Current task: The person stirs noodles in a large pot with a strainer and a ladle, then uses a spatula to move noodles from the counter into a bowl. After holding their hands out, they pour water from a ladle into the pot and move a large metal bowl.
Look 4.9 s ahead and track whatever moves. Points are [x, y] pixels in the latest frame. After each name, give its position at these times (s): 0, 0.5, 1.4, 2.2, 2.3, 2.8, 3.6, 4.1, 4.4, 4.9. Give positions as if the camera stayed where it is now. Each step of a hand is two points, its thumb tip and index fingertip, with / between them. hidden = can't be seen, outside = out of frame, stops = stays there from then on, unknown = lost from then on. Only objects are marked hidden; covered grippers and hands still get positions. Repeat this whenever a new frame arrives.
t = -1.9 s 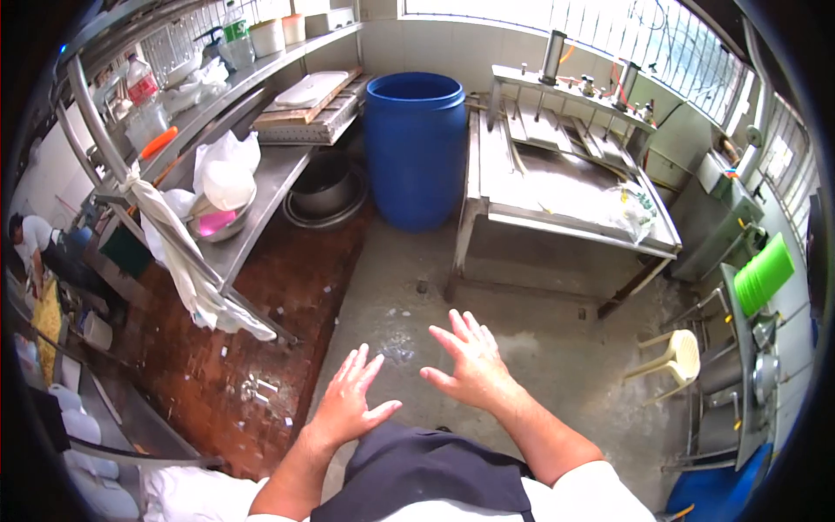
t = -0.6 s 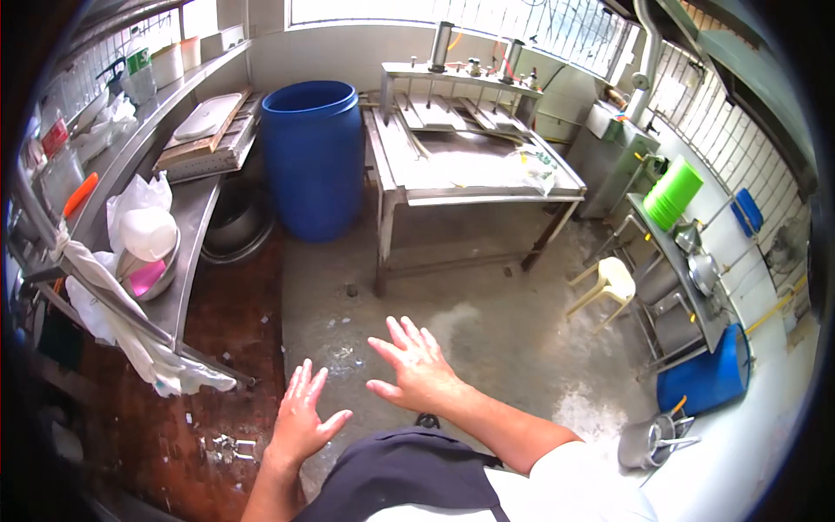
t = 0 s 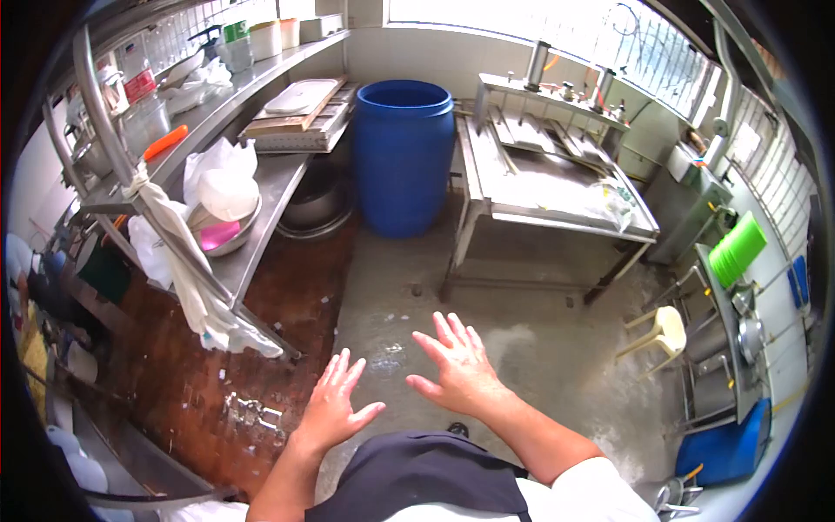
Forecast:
left hand: [383, 407]/[360, 360] [378, 406]/[354, 359] [389, 401]/[364, 356] [391, 397]/[366, 351] [390, 398]/[366, 352] [390, 401]/[366, 354] outside outside outside [408, 396]/[392, 345]

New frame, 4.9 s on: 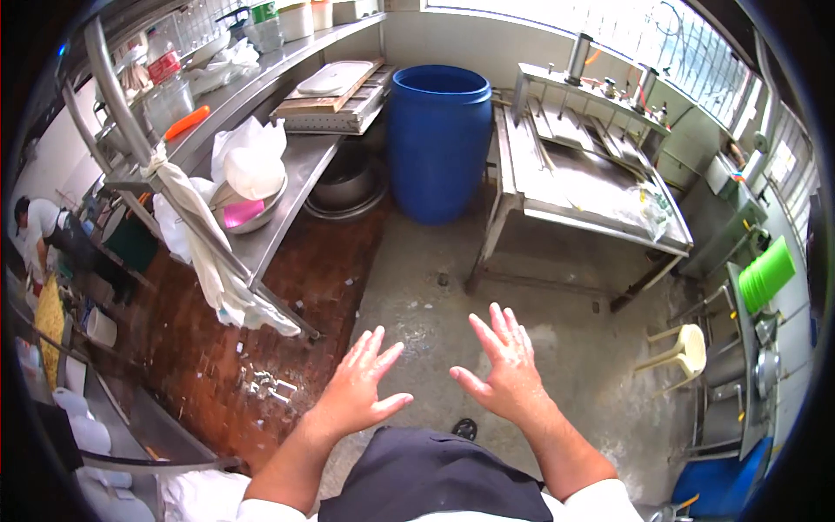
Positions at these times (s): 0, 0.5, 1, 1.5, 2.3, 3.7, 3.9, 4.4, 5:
left hand: [409, 397]/[399, 343] [376, 402]/[361, 354] [342, 399]/[326, 351] [324, 401]/[307, 352] [325, 268]/[339, 263] [128, 386]/[140, 371] [115, 367]/[127, 360] [111, 347]/[117, 346] [94, 252]/[96, 251]
right hand: [455, 372]/[475, 317] [410, 377]/[418, 321] [384, 378]/[389, 320] [364, 387]/[366, 329] [390, 403]/[385, 378] [146, 431]/[143, 411] [123, 396]/[130, 396] [78, 184]/[92, 178] [115, 121]/[116, 122]

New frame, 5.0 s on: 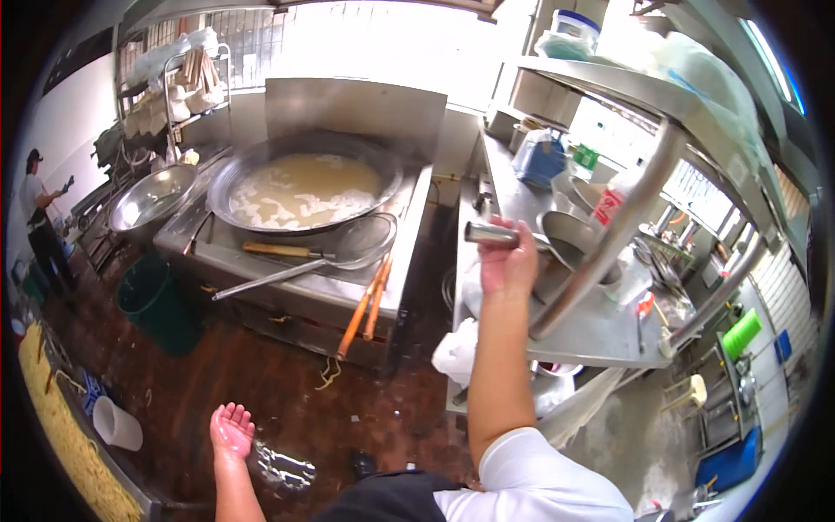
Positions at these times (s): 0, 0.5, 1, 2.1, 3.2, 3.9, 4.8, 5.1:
steel saucepan-style ladle: [578, 251] [521, 203] [298, 180] [210, 173] [240, 136] [190, 213] [191, 218] [192, 220]
left hand: [219, 403]/[228, 403] [176, 383]/[183, 385] [153, 241]/[159, 244] [212, 178]/[214, 180] [216, 179]/[220, 169] [132, 210]/[133, 213] [90, 241]/[92, 242] [97, 222]/[100, 221]
right hand: [520, 222]/[512, 221] [468, 202]/[467, 206] [257, 182]/[248, 177] [182, 172]/[187, 176] [215, 146]/[218, 147] [164, 225]/[168, 227] [151, 229]/[157, 228] [123, 240]/[127, 251]

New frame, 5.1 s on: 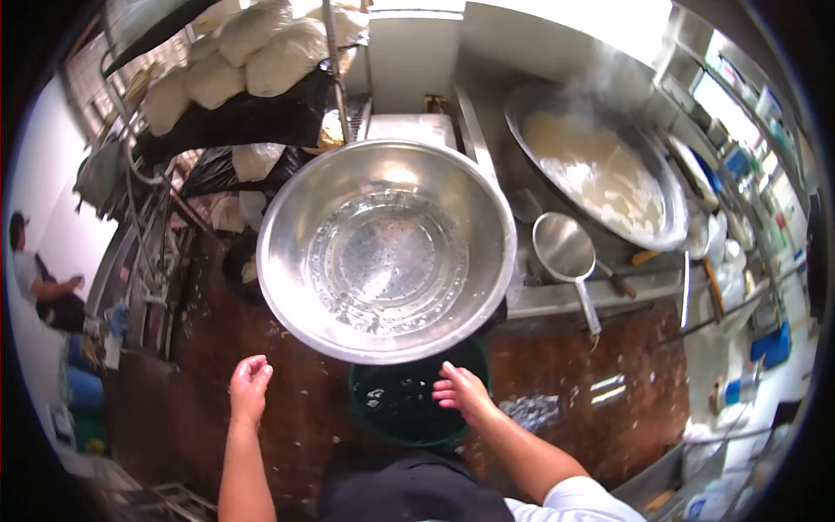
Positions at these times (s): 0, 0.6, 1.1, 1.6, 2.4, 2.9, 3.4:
large perforated metal bowl: [388, 251] [375, 260] [395, 313] [381, 304] [370, 268] [338, 212] [283, 306]
small bunch of yellow noodle strands: hidden hidden [354, 143] [392, 158] [400, 149] [410, 138] [333, 442]
left hand: [266, 365]/[263, 355] [273, 275]/[273, 267] [317, 178]/[325, 166] [390, 172]/[393, 173] [395, 173]/[397, 176] [412, 130]/[419, 129] [377, 450]/[387, 446]
right hand: [446, 362]/[442, 371] [425, 364]/[427, 365] [471, 424]/[459, 441] [421, 450]/[404, 461] [406, 433]/[391, 439] [395, 380]/[398, 383] [347, 443]/[353, 443]

